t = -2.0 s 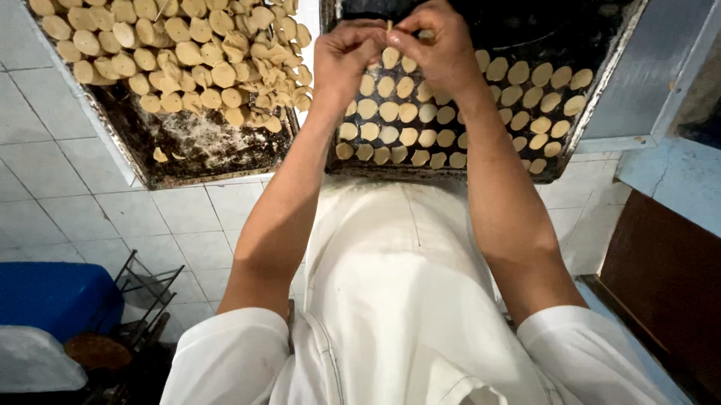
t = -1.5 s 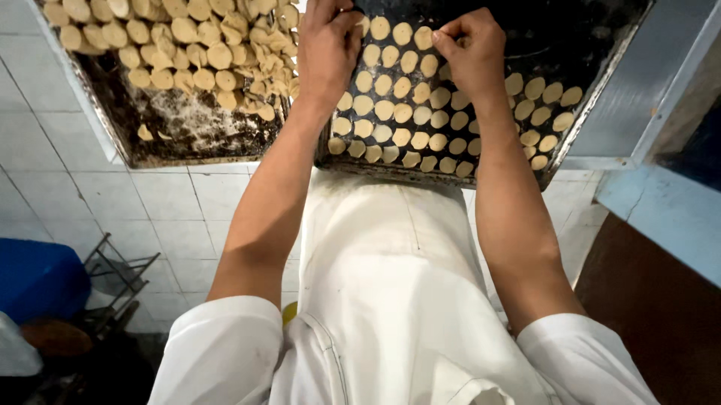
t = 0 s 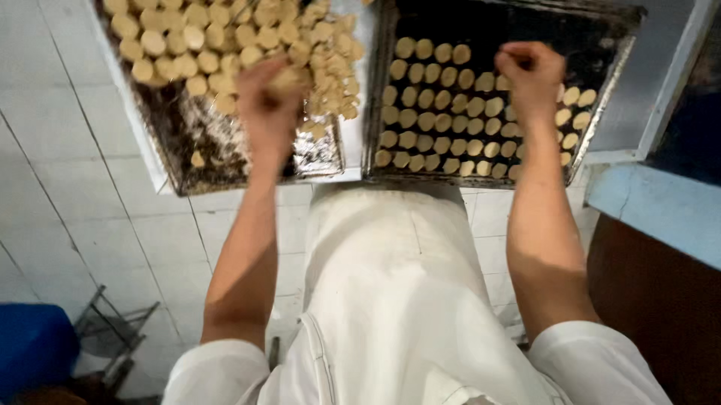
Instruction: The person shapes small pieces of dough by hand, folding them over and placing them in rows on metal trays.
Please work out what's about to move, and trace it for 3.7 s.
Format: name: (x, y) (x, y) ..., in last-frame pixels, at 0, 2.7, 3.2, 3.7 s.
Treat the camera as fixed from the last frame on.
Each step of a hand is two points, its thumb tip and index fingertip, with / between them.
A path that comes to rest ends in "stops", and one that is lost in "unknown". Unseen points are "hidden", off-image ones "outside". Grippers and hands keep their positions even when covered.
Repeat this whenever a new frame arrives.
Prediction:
small stack of dough slices: (286, 81) (417, 44) (435, 59) (446, 67)
left hand: (297, 89)/(286, 68) (424, 58)/(433, 28) (436, 68)/(443, 48) (447, 67)/(447, 61)
right hand: (500, 55)/(505, 48) (470, 75)/(480, 74) (463, 65)/(465, 59) (469, 71)/(473, 70)

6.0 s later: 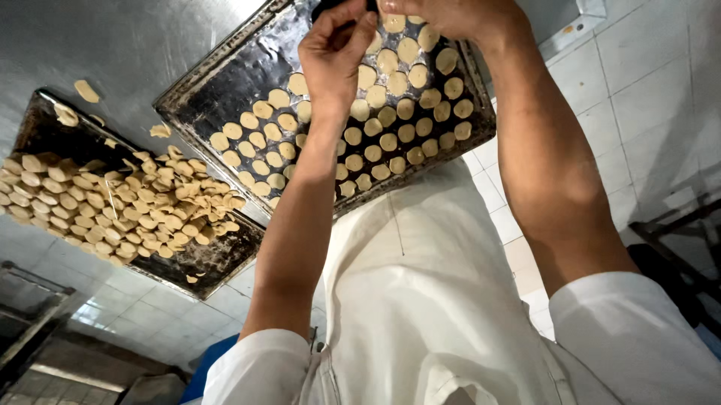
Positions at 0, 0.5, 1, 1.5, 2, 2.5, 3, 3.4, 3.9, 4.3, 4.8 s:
small stack of dough slices: (366, 11) (361, 10) (356, 8) (235, 112) (257, 81) (267, 74) (272, 71) (262, 83) hidden hidden hidden
left hand: (372, 23)/(367, 5) outside (354, 14)/(360, 7) (252, 116)/(233, 101) (264, 92)/(256, 94) (273, 85)/(272, 85) (274, 83)/(277, 83) (277, 79)/(266, 70) (284, 79)/(279, 67) (300, 81)/(286, 54) (172, 218)/(127, 231)

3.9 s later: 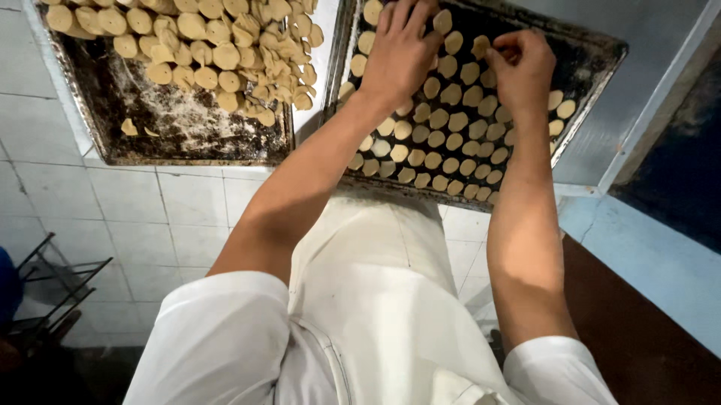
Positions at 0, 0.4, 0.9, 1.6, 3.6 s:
small stack of dough slices: hidden hidden hidden (411, 33) (488, 54)
left hand: (424, 47)/(434, 37) (433, 62)/(451, 35) (163, 36)/outside (420, 54)/(426, 23) (488, 67)/(502, 47)
right hand: (490, 48)/(499, 43) (501, 54)/(511, 37) (335, 75)/(329, 66) (428, 45)/(429, 43) unknown

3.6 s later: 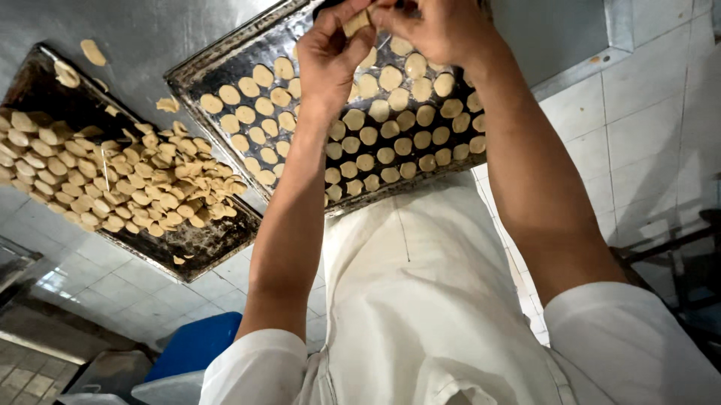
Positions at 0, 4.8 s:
left hand: (368, 32)/(364, 4) (257, 84)/(245, 72)

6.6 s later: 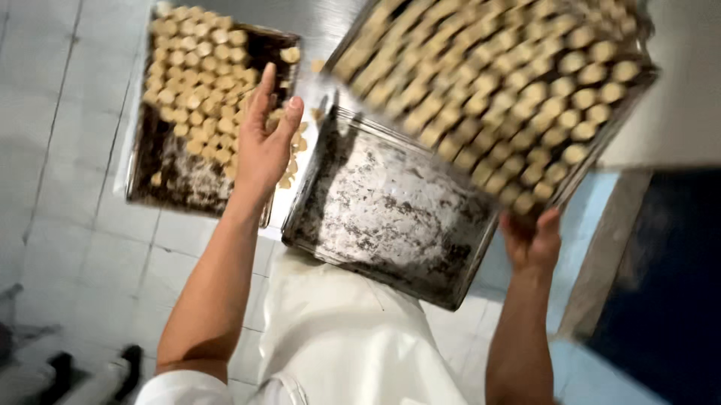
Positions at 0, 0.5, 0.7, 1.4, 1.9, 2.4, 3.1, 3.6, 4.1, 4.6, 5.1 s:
dark baking tray with rows of dough slices: (496, 84) (561, 28) (549, 171) (549, 171) (549, 171) hidden hidden hidden hidden hidden hidden
empty worn metal baking tray: (392, 208) (392, 208) (403, 215) (439, 255) stops
bunch of dough scraps: (291, 152) (291, 152) (311, 164) (324, 216) (316, 235) stops
left hand: (298, 114)/(276, 87) (255, 161)/(252, 146) (303, 151)/(305, 136) (284, 242)/(300, 233) (284, 184)/(281, 171) (300, 176)/(305, 169) (314, 149)/(320, 147) (321, 153)/(329, 146) (340, 145)/(344, 140) (345, 140)/(345, 134) (246, 205)/(250, 189)
right hand: (559, 212)/(541, 192) (541, 132)/(549, 132) (434, 169)/(450, 151) (347, 215)/(353, 194) (325, 193)/(331, 176) (341, 185)/(342, 174) (375, 135)/(376, 119) (358, 182)/(351, 174) (379, 133)/(376, 123) (359, 215)/(356, 204) (378, 188)/(388, 175)

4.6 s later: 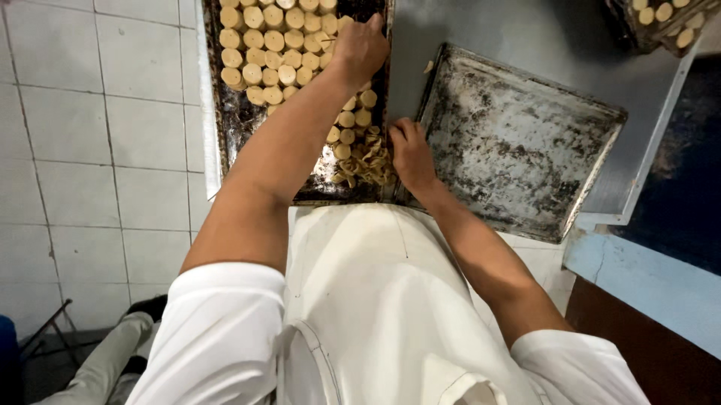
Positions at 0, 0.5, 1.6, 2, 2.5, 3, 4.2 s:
bunch of dough scraps: (366, 161) (366, 161) (338, 168) (261, 148) stops
left hand: (364, 54)/(363, 46) (278, 152)/(278, 133) (319, 186)/(322, 157) (260, 175)/(243, 140) (319, 112)/(319, 105) (319, 100)/(320, 93) (318, 143)/(307, 118)
right hand: (398, 139)/(392, 128) (414, 104)/(421, 86) (351, 188)/(343, 159) (287, 169)/(268, 133) (410, 160)/(410, 146) (344, 168)/(333, 157) (404, 178)/(406, 163)

